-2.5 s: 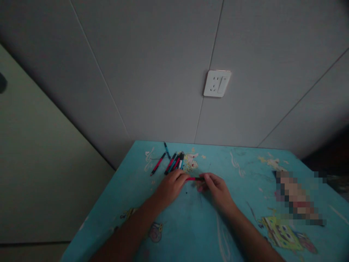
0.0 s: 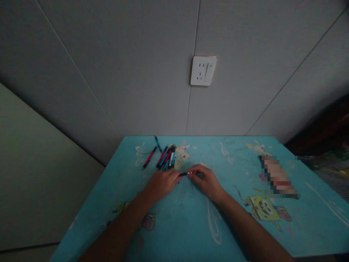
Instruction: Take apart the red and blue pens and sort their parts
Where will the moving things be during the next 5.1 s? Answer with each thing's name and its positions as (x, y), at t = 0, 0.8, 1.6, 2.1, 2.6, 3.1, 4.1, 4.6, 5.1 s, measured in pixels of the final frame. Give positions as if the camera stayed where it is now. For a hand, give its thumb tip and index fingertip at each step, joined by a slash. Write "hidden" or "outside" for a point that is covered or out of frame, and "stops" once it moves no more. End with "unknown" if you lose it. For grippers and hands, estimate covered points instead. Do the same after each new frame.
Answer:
red pen barrel: (179, 175) (174, 169) (182, 177) (180, 177) (184, 176) (184, 176) (183, 179) stops
black pen grip section: (184, 174) (179, 165) (188, 177) (185, 176) hidden hidden hidden hidden hidden
small pen tip cone: (190, 172) hidden (202, 166) stops
left hand: (180, 179)/(179, 176) (176, 171)/(178, 166) (181, 180)/(183, 175) (179, 180)/(182, 173) (177, 179)/(177, 176) (178, 177)/(177, 184) (171, 185)/(178, 181) (174, 180)/(176, 180) (181, 181)/(181, 183)
right hand: (190, 175)/(188, 173) (202, 165)/(201, 164) (192, 172)/(192, 182) (190, 177)/(190, 178) (193, 178)/(192, 183) (191, 178)/(193, 179) (192, 181)/(192, 184) (190, 180)/(194, 181) (189, 180)/(189, 187)

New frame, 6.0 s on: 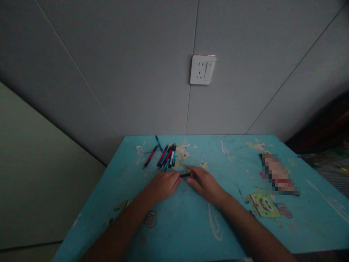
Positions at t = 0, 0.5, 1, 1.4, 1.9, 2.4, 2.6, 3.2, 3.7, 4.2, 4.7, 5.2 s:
red pen barrel: (179, 177) hidden hidden hidden hidden hidden hidden hidden hidden hidden (173, 165) (182, 169)
black pen grip section: (186, 175) (186, 176) (187, 178) (189, 174) (199, 165) (212, 155) stops
thin white ink refill: hidden hidden hidden hidden (182, 171) (183, 173) (184, 174) (183, 172) (184, 175) (188, 173) (207, 157) (208, 160)
left hand: (180, 180)/(178, 182) (180, 180)/(178, 181) (182, 181)/(179, 181) (180, 179)/(180, 177) (176, 174)/(176, 174) (177, 177)/(176, 179) (178, 178)/(178, 179) (177, 177)/(179, 174) (178, 180)/(181, 176) (179, 179)/(183, 173) (175, 166)/(178, 162) (178, 168)/(180, 168)
right hand: (189, 180)/(187, 174) (187, 182)/(187, 166) (187, 181)/(185, 172) (189, 177)/(187, 174) (201, 165)/(199, 164) (214, 158)/(214, 154) (210, 159)/(208, 155) (203, 165)/(201, 165) (208, 161)/(207, 163) (198, 172)/(196, 171) (216, 159)/(214, 158) (194, 171)/(190, 170)

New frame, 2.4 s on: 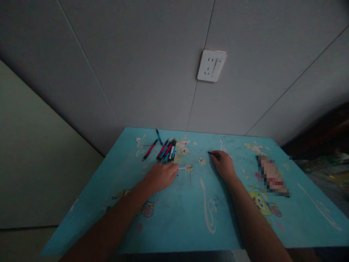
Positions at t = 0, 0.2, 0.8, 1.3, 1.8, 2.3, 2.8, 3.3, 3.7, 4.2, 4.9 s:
red pen barrel: hidden hidden hidden hidden hidden (174, 159) (183, 163) (190, 168) (196, 163) (191, 169) (191, 168)
thin white ink refill: (182, 168) (183, 169) (180, 167) (181, 170) (186, 168) (206, 154) (207, 157) stops
left hand: (177, 171)/(175, 173) (177, 172)/(177, 173) (176, 171)/(178, 169) (177, 174)/(180, 170) (178, 173)/(183, 168) (176, 160)/(179, 157) (179, 162)/(180, 162) (189, 172)/(191, 169) (186, 169)/(188, 167) (191, 176)/(193, 179) (185, 169)/(186, 163)
right hand: (213, 156)/(213, 153) (210, 157)/(208, 153) (203, 162)/(201, 161) (208, 158)/(207, 160) (198, 168)/(196, 167) (216, 157)/(214, 156) (194, 167)/(190, 165) (196, 164)/(195, 157) (203, 159)/(203, 153) (196, 167)/(195, 157) (197, 168)/(194, 169)

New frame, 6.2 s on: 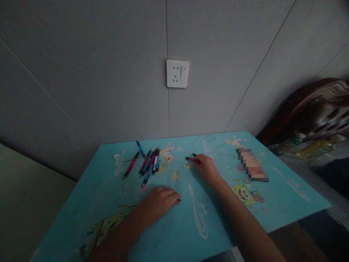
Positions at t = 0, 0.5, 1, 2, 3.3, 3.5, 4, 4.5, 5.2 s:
red pen barrel: (193, 160) (194, 152) (201, 149) (180, 168) (174, 169) stops
white pen with black grip: (155, 163) (155, 163) (155, 163) (155, 163) (155, 163) (155, 163) (156, 162) (157, 163) (173, 171)
left hand: (178, 203)/(178, 202) (174, 185)/(174, 185) (183, 163)/(182, 164) (174, 162)/(178, 160) (167, 163)/(171, 161) (152, 164)/(154, 161) (158, 168)/(155, 168) (157, 168)/(155, 169) (164, 174)/(170, 169)
right hand: (194, 162)/(192, 161) (199, 153)/(195, 150) (204, 150)/(199, 148) (182, 173)/(179, 169) (200, 157)/(199, 154) (201, 156)/(200, 154) (194, 159)/(193, 158) (170, 178)/(169, 174) (187, 161)/(187, 178)

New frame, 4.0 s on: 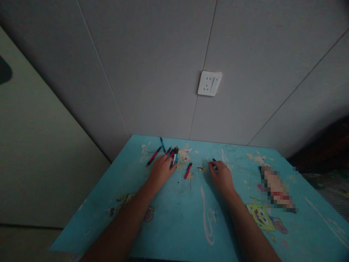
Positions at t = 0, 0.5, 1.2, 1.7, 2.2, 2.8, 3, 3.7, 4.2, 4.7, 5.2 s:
white pen with black grip: (174, 159) (175, 160) (189, 170) (188, 170) (187, 174) stops
small pen tip cone: hidden hidden hidden hidden hidden hidden hidden (201, 168) (236, 165) (241, 164) (242, 167)
left hand: (175, 165)/(173, 164) (175, 165)/(173, 165) (181, 170)/(186, 168) (186, 173)/(189, 168) (185, 176)/(186, 176) (184, 177)/(180, 179) (184, 175)/(180, 177) stops
right hand: (211, 164)/(209, 164) (185, 176)/(184, 172) (204, 164)/(201, 181) (198, 168)/(194, 181) (193, 178)/(191, 174) (193, 173)/(189, 175) (192, 174)/(189, 174) (204, 169)/(202, 167) (232, 161)/(231, 161) (238, 163)/(239, 164) (242, 166)/(241, 165)

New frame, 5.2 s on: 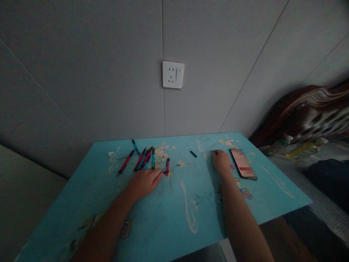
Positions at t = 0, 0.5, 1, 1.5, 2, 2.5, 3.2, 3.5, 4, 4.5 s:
white pen with black grip: (164, 172) (163, 173) (165, 175) (165, 179) (160, 180) (168, 177) (164, 176) (162, 176) (165, 175) (165, 175)
left hand: (162, 175)/(160, 176) (162, 175)/(160, 176) (166, 178)/(164, 177) (167, 183)/(164, 182) (165, 183)/(169, 180) (163, 178)/(169, 173) (163, 177)/(162, 184) (162, 176)/(162, 183) (162, 177)/(164, 176) (163, 178)/(163, 178)
right hand: (216, 152)/(215, 152) (215, 153)/(217, 150) (172, 169)/(172, 176) (169, 179)/(170, 184) (168, 179)/(171, 180) (172, 179)/(168, 183) (168, 177)/(170, 177) (168, 176)/(169, 175) (167, 178)/(168, 169) (168, 177)/(168, 172)

